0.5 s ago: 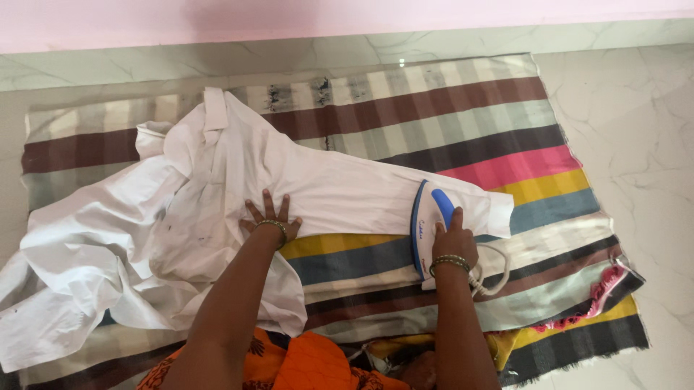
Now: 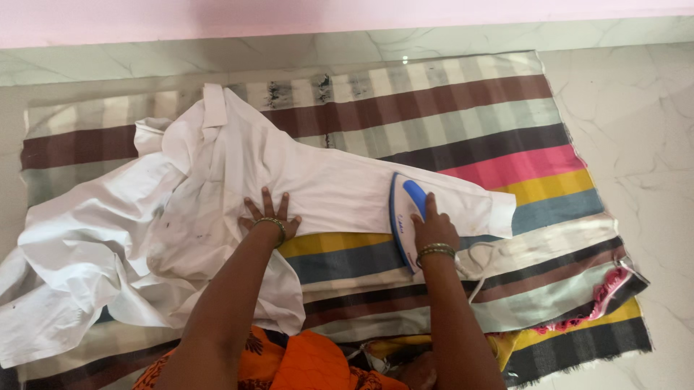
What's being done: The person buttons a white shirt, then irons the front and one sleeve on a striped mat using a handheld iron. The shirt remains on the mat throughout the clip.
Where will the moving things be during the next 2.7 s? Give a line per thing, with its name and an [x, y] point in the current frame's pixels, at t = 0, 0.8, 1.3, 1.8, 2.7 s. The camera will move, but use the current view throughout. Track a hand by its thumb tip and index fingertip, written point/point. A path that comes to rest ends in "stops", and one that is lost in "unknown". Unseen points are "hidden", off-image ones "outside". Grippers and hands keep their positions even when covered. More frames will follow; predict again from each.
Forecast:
blue and white iron: [414, 220] [413, 216] [440, 222] [446, 221] [416, 220]
right hand: [412, 216]/[432, 193] [415, 209]/[431, 188] [445, 219]/[465, 201] [451, 217]/[472, 201] [414, 214]/[435, 194]

